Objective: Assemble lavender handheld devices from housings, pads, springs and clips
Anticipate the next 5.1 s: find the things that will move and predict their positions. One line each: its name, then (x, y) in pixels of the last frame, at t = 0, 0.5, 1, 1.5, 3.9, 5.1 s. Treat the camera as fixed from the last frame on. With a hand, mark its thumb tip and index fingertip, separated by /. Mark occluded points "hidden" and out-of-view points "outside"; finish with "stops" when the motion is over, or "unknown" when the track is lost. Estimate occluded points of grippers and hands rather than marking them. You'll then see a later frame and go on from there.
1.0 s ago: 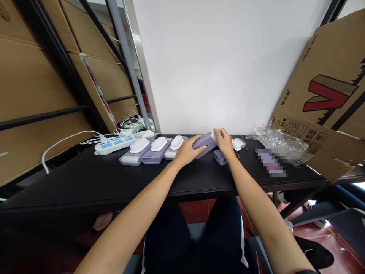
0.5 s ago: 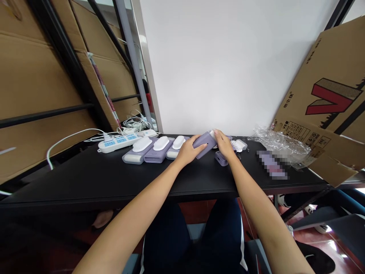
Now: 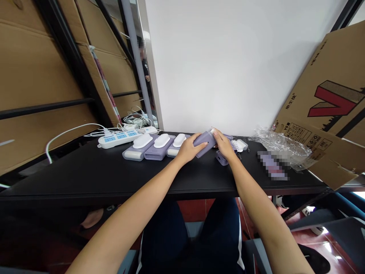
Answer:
lavender device housing with white roller end: (205, 143) (203, 150) (196, 143) (193, 142) hidden (186, 137)
white oval pad: (242, 144) (242, 144) hidden hidden (236, 133) (192, 138)
left hand: (207, 143)/(204, 135) (206, 140)/(202, 132) (192, 130)/(194, 130) (190, 129)/(191, 131) unknown
right hand: (214, 132)/(210, 128) (208, 138)/(207, 132) (235, 129)/(232, 129) (241, 140)/(239, 140) (233, 132)/(236, 130) (192, 140)/(193, 129)

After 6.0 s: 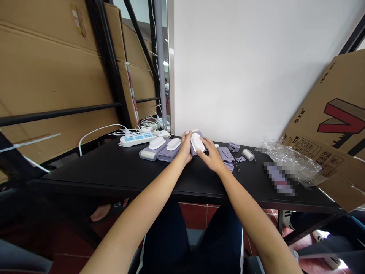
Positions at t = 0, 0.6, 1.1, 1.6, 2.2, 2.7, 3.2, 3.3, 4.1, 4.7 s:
lavender device housing with white roller end: (196, 142) (200, 148) (201, 145) (197, 140) (212, 152) (204, 141) (201, 136) stops
white oval pad: (197, 142) (200, 148) (201, 142) (197, 134) (211, 147) (200, 142) (197, 140) stops
left hand: (192, 130)/(191, 132) (201, 133)/(199, 134) (197, 131)/(195, 132) (189, 129)/(186, 130) (216, 157)/(212, 137) (209, 147)/(201, 129) (206, 143)/(198, 133) (205, 141)/(196, 131) (206, 142)/(193, 125) (207, 142)/(195, 125)
right hand: (197, 152)/(199, 138) (197, 160)/(205, 134) (199, 152)/(207, 134) (204, 145)/(207, 135) (219, 139)/(220, 141) (217, 144)/(215, 146) (249, 144)/(247, 144) (249, 147)/(247, 147) (240, 155)/(239, 157) (241, 161)/(240, 157)

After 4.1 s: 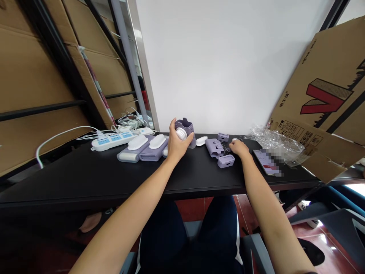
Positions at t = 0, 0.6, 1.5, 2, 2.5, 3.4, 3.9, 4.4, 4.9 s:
left hand: (192, 135)/(175, 118) (193, 136)/(177, 118) (193, 136)/(178, 119) (194, 136)/(179, 119) (195, 138)/(181, 119) stops
right hand: (230, 145)/(229, 146) (231, 150)/(230, 147) (242, 138)/(244, 135) (234, 145)/(238, 140) (233, 145)/(239, 143) (232, 144)/(236, 142) (237, 138)/(240, 138) (239, 141)/(243, 139) (245, 136)/(243, 135)

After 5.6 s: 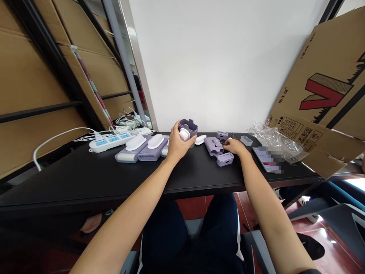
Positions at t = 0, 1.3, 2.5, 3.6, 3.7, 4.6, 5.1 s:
lavender device housing with white roller end: (189, 129) (198, 148) (194, 158) stops
white oval pad: (184, 135) (196, 140) (196, 150) stops
small flat lavender clip: (226, 145) hidden (198, 126) (195, 130) stops
left hand: (195, 137)/(181, 120) (203, 148)/(197, 129) (196, 139)/(194, 128) (195, 135)/(194, 128) stops
right hand: (223, 147)/(224, 146) (229, 143)/(227, 142) (198, 129)/(198, 130) (197, 138)/(199, 135) (197, 138)/(199, 137) (198, 136)/(197, 137) (198, 136)/(199, 134)

